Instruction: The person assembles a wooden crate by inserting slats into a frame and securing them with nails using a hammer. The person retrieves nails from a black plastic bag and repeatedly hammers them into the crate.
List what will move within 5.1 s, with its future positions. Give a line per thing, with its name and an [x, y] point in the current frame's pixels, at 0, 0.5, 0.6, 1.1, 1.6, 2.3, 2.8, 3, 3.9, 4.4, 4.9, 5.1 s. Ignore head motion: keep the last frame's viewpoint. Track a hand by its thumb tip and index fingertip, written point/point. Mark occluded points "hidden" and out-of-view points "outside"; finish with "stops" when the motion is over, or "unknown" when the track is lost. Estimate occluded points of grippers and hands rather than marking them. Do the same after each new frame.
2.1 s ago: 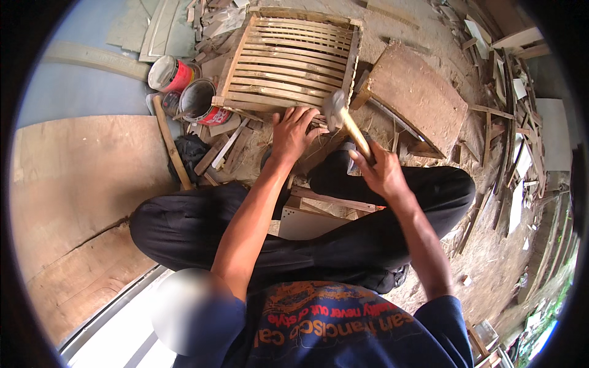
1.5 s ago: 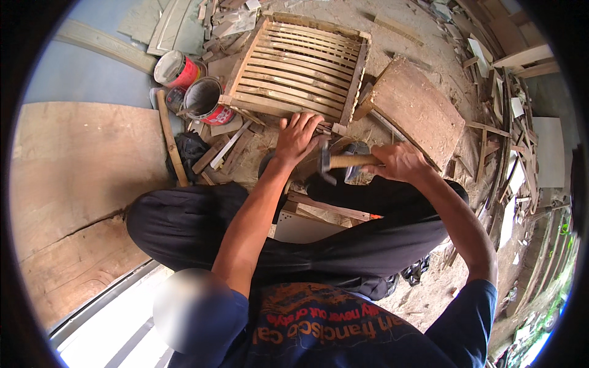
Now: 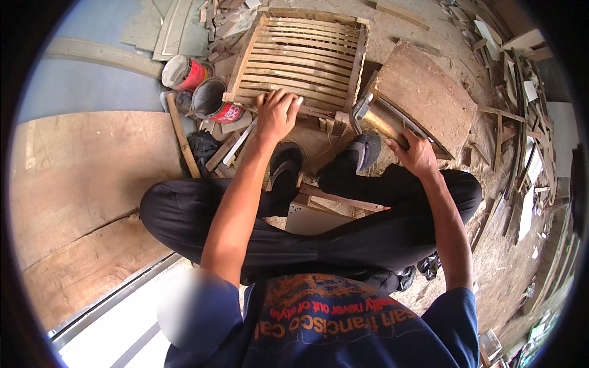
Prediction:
claw hammer with wooden handle: [379, 124] [383, 123] [378, 130] [344, 145] [344, 146] [342, 159] [349, 170] [367, 153] [379, 150] [378, 152] [380, 155] [385, 156]
left hand: [302, 101]/[295, 99] [321, 125]/[309, 103] [326, 130]/[315, 103] [323, 126]/[311, 103] [325, 123]/[312, 100] [323, 123]/[312, 101] [318, 120]/[309, 95] [303, 120]/[292, 94] [291, 108]/[295, 97] [288, 98]/[295, 86] [285, 35]/[294, 21] [286, 17]/outside
right hand: [388, 143]/[404, 142] [390, 144]/[405, 140] [385, 151]/[400, 146] [357, 163]/[374, 153] [357, 166]/[375, 158] [359, 167]/[373, 155] [365, 176]/[379, 167] [377, 166]/[391, 160] [387, 162]/[400, 155] [384, 164]/[396, 157] [390, 168]/[400, 161] [394, 169]/[403, 162]

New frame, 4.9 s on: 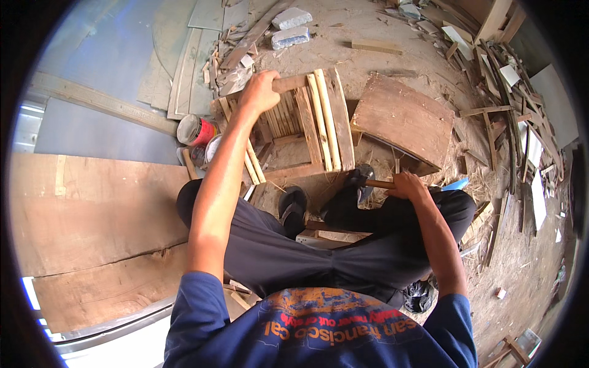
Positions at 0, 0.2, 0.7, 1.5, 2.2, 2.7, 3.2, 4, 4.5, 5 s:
claw hammer with wooden handle: [377, 184] [383, 185] [398, 185] hidden hidden hidden hidden hidden hidden hidden
slatted wooden crate: [285, 124] [286, 108] [286, 99] [280, 109] [278, 110] [276, 110] [277, 111] [280, 117] [280, 124] [270, 107]
left hand: [272, 92]/[278, 79] [272, 75]/[274, 58] [259, 71]/[248, 61] [294, 87]/[282, 87] [300, 69]/[304, 86] [298, 66]/[305, 83] [300, 68]/[307, 82] [301, 74]/[307, 86] [309, 87]/[308, 89] [306, 97]/[304, 102]
right hand: [388, 194]/[397, 186] [392, 195]/[401, 187] [403, 181]/[404, 171] [335, 85]/[345, 89] [333, 85]/[345, 88] [333, 85]/[344, 87] [334, 86]/[345, 87] [336, 86]/[346, 87] [339, 96]/[347, 92] [331, 112]/[341, 104]

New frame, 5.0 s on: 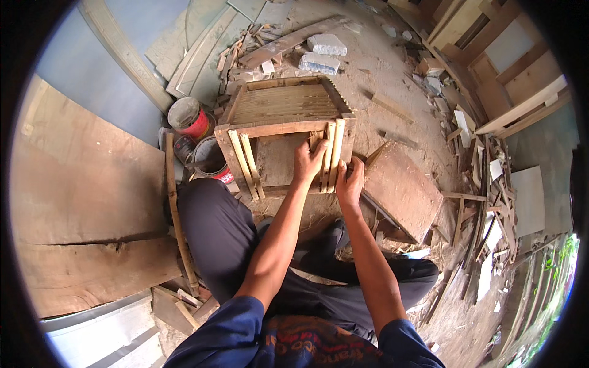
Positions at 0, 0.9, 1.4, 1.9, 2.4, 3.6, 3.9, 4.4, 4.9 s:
slatted wooden crate: [285, 133] [303, 152] [299, 157] [299, 164] [301, 164] [294, 159] [284, 157] stops
left hand: [329, 141]/[323, 143] [335, 171]/[324, 163] [330, 181]/[315, 171] [328, 198]/[320, 186] [332, 200]/[325, 185] [320, 200]/[317, 189] [316, 204]/[307, 194] [397, 236]/[394, 237] [427, 301]/[428, 301]
right hand: [343, 163]/[354, 158] [344, 219]/[349, 217] [347, 220]/[350, 220] [343, 222]/[346, 221] [346, 211]/[348, 208] [350, 208]/[356, 201] [350, 212]/[354, 212] [431, 250]/[425, 254] [395, 310]/[396, 310]

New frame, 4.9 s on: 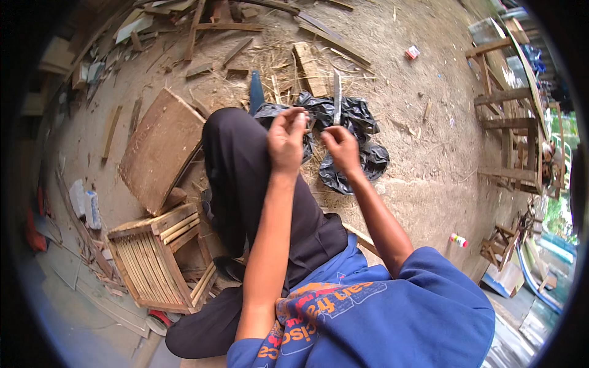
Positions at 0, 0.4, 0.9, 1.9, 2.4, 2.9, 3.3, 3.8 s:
small metal nails: hidden hidden hidden [296, 143] [299, 133] [145, 206] hidden hidden
left hand: [295, 115]/[299, 109] [225, 128]/[234, 112] [215, 137]/[227, 118] [243, 126]/[244, 115] [296, 135]/[293, 125] [151, 208]/[146, 199] [170, 256]/[167, 255] [175, 251]/[170, 256]
right hand: [323, 133]/[326, 129] [277, 143]/[276, 132] [276, 144]/[271, 139] [300, 134]/[293, 143] [318, 110]/[302, 136] [243, 129]/[239, 147] [170, 200]/[180, 197] [176, 199]/[186, 195]

